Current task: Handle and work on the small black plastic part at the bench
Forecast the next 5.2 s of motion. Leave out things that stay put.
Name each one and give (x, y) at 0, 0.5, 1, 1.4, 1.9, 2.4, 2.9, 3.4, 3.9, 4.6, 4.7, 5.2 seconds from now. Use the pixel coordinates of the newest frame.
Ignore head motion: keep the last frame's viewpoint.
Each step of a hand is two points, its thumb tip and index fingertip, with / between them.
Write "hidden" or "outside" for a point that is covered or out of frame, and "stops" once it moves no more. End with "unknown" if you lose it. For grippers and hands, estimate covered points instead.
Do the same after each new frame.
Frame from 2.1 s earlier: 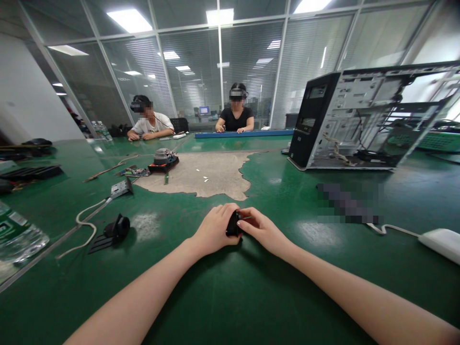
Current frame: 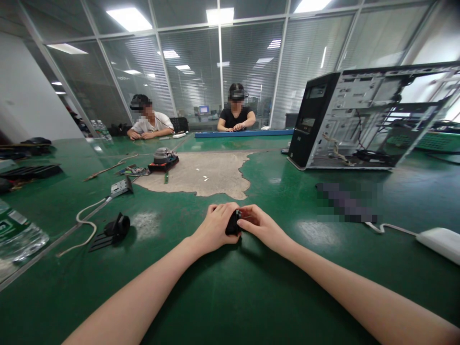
right hand: (239, 223)/(241, 215) (238, 222)/(241, 215) (239, 224)/(242, 217) (241, 232)/(243, 218) (236, 226)/(238, 217) (237, 219)/(237, 218) (238, 226)/(237, 219) (237, 228)/(237, 218) (238, 223)/(237, 216) (237, 227)/(237, 218) stops

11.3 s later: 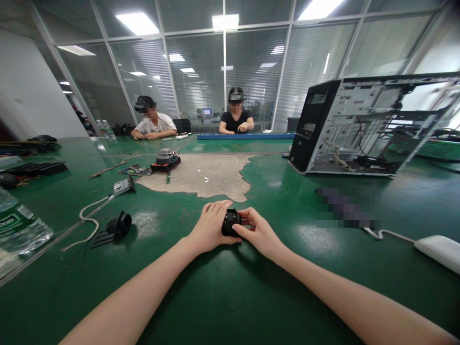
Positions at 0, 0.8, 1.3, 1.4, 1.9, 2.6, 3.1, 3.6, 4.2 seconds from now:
left hand: (238, 241)/(235, 205) (236, 233)/(231, 213) stops

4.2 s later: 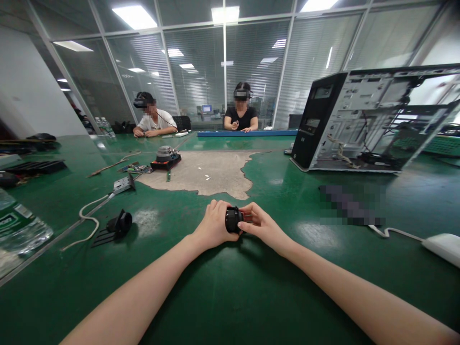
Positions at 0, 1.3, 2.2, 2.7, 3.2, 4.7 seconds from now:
left hand: (237, 232)/(233, 211) (238, 232)/(234, 211) (235, 230)/(232, 195) (237, 232)/(243, 208) stops

